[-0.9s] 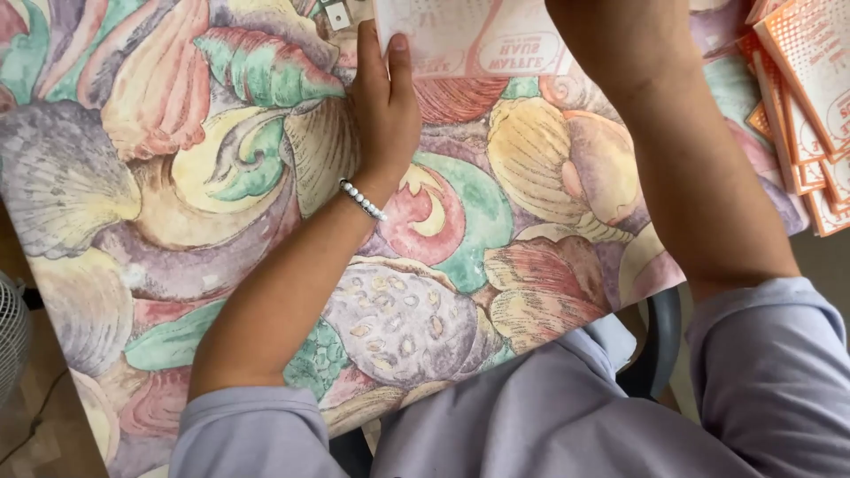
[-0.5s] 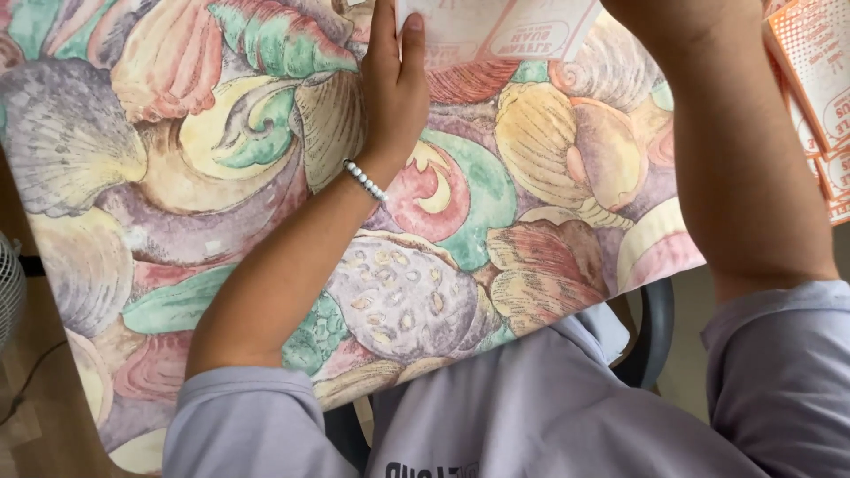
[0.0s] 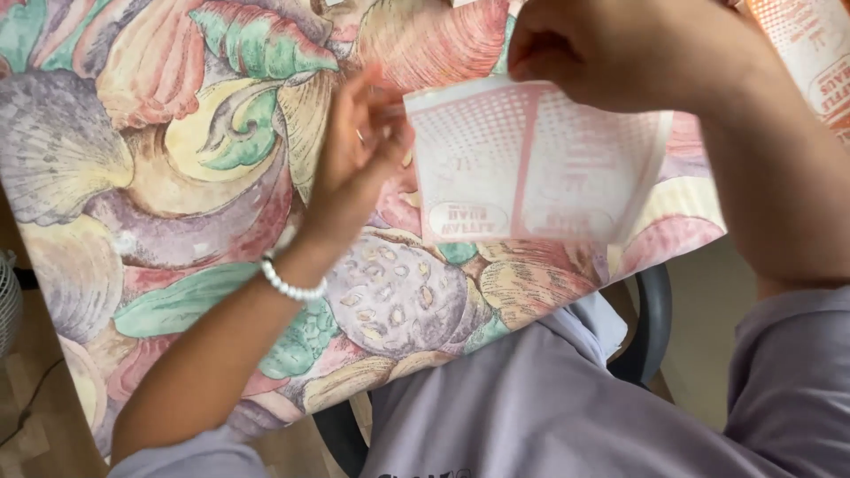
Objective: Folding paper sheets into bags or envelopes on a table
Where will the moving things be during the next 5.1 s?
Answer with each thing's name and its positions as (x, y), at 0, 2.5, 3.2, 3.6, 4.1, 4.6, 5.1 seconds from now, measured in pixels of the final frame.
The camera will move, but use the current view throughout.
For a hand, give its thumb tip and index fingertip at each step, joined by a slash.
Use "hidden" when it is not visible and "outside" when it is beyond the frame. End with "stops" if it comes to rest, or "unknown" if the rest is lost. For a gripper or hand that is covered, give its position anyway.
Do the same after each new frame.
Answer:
orange and white printed Waffle Haus paper sheet: (529, 162) (506, 159) stops
left hand: (412, 132)/(391, 78) (418, 88)/(420, 89) (418, 90)/(423, 86) (426, 93)/(421, 88) (440, 95)/(424, 99) (420, 94)/(405, 129) (412, 96)/(407, 129)

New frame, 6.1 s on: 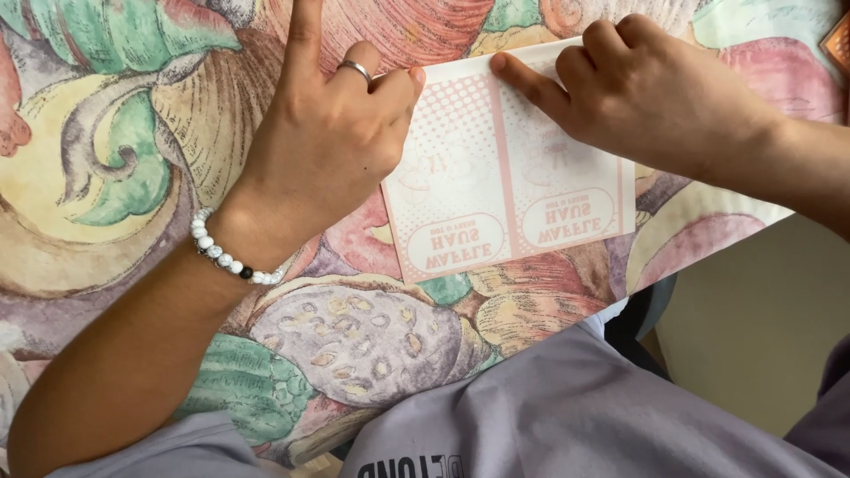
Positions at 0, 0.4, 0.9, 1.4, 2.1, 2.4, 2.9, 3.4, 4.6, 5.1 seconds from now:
orange and white printed Waffle Haus paper sheet: (505, 159) (504, 160) (503, 159) (502, 157) (498, 156) (502, 151) (506, 150) (505, 151) (501, 148) (498, 141)
left hand: (395, 75)/(386, 93) (391, 78)/(378, 107) (389, 72)/(375, 108) (373, 73)/(358, 118) (446, 147)/(447, 72) (452, 144)/(453, 54) (467, 140)/(463, 45) (467, 130)/(484, 38) (446, 103)/(502, 32) (442, 107)/(489, 42)
right hand: (594, 66)/(504, 59) (589, 66)/(514, 49) (578, 46)/(505, 49) (596, 35)/(491, 52) (588, 43)/(520, 36) (591, 43)/(541, 35) (567, 38)/(554, 35) (574, 41)/(568, 38) (602, 34)/(579, 38) (683, 15)/(655, 29)

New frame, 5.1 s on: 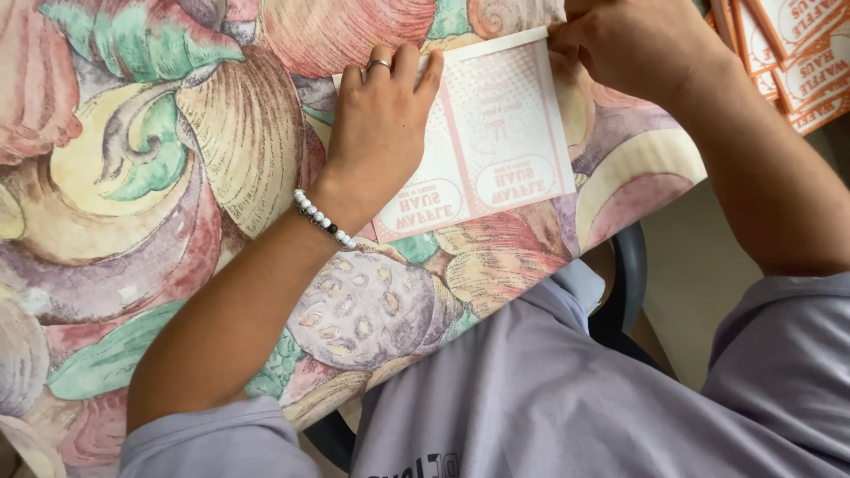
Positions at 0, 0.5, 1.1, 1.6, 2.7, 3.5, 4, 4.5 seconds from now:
orange and white printed Waffle Haus paper sheet: (456, 135) (457, 133) (458, 134) (465, 146) (546, 11) (515, 73) (457, 169) (461, 159)
left hand: (404, 103)/(434, 54) (392, 102)/(399, 59) (402, 93)/(402, 82) (465, 105)/(467, 45) (448, 48)/(438, 67) (455, 92)/(442, 121) (374, 117)/(361, 101) (386, 127)/(370, 80)
right hand: (581, 32)/(564, 45) (515, 52)/(501, 54) (505, 56)/(492, 66) (553, 21)/(534, 5) (550, 60)/(569, 15) unknown

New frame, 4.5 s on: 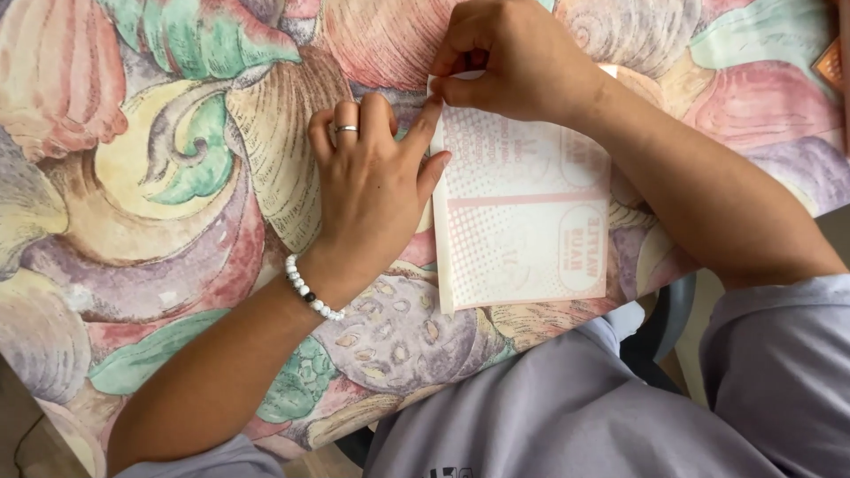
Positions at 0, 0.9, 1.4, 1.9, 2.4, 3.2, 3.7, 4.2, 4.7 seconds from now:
left hand: (446, 155)/(435, 104) (448, 155)/(425, 92) (444, 156)/(431, 102) (444, 156)/(427, 97) (437, 144)/(423, 84) (451, 148)/(464, 87) (461, 144)/(463, 87) (458, 148)/(474, 81) (464, 152)/(469, 90)
right hand: (441, 87)/(437, 83) (436, 92)/(435, 92) (467, 95)/(500, 110) (464, 97)/(495, 114) (470, 103)/(452, 96) (523, 92)/(519, 95) (606, 71)/(584, 78) (572, 101)/(590, 111) (586, 105)/(582, 110)

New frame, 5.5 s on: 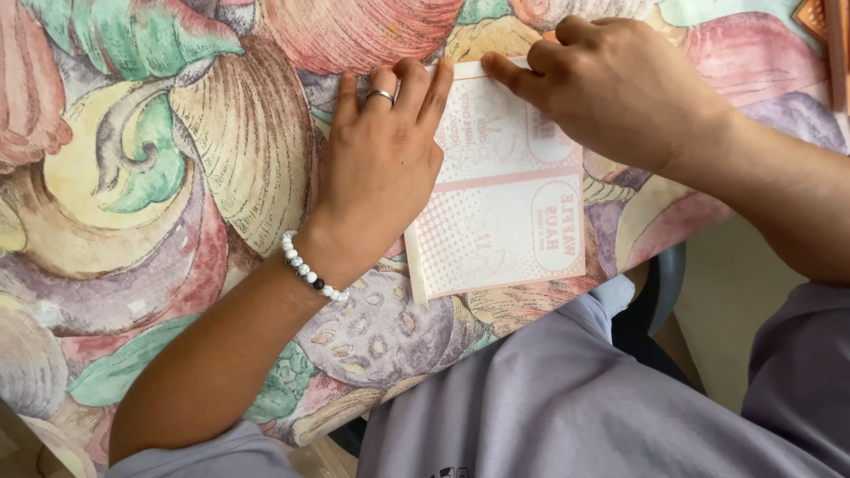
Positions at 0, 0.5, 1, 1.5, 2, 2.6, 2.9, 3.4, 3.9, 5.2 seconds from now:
orange and white printed Waffle Haus paper sheet: (497, 178) (499, 175) (495, 190) (493, 182) (493, 175) outside outside (561, 39) outside (577, 37)
left hand: (436, 140)/(443, 59) (432, 134)/(441, 60) (422, 122)/(423, 67) (422, 105)/(424, 85) (463, 109)/(428, 36) outside outside outside outside (493, 69)/(459, 5)
right hand: (553, 73)/(494, 60) (560, 65)/(576, 72) (475, 93)/(469, 81) (473, 79)/(480, 89) (567, 62)/(561, 80) outside outside outside outside (556, 45)/outside

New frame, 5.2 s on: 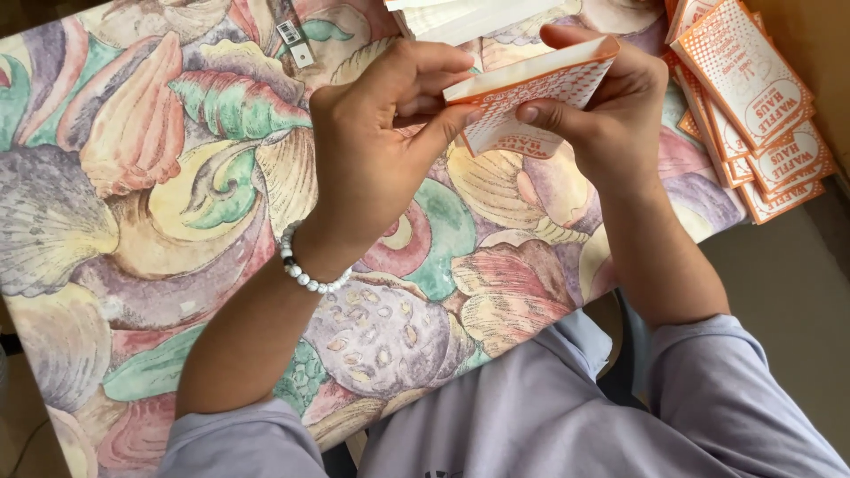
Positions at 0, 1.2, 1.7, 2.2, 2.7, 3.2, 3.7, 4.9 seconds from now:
orange and white printed Waffle Haus paper sheet: (525, 101) (515, 106) (479, 121) (529, 148) (532, 157) (538, 154) (501, 164) (564, 169)
left hand: (482, 105)/(468, 70) (464, 101)/(465, 85) (446, 91)/(456, 85) (493, 125)/(493, 121) (477, 123)/(484, 120) (496, 138)/(501, 132) (473, 142)/(474, 146) (499, 147)/(504, 149)
right hand: (518, 114)/(548, 38) (516, 118)/(552, 74) (528, 120)/(551, 93) (579, 138)/(613, 82) (609, 142)/(607, 114) (621, 114)/(632, 114) (575, 145)/(597, 126) (664, 164)/(652, 152)

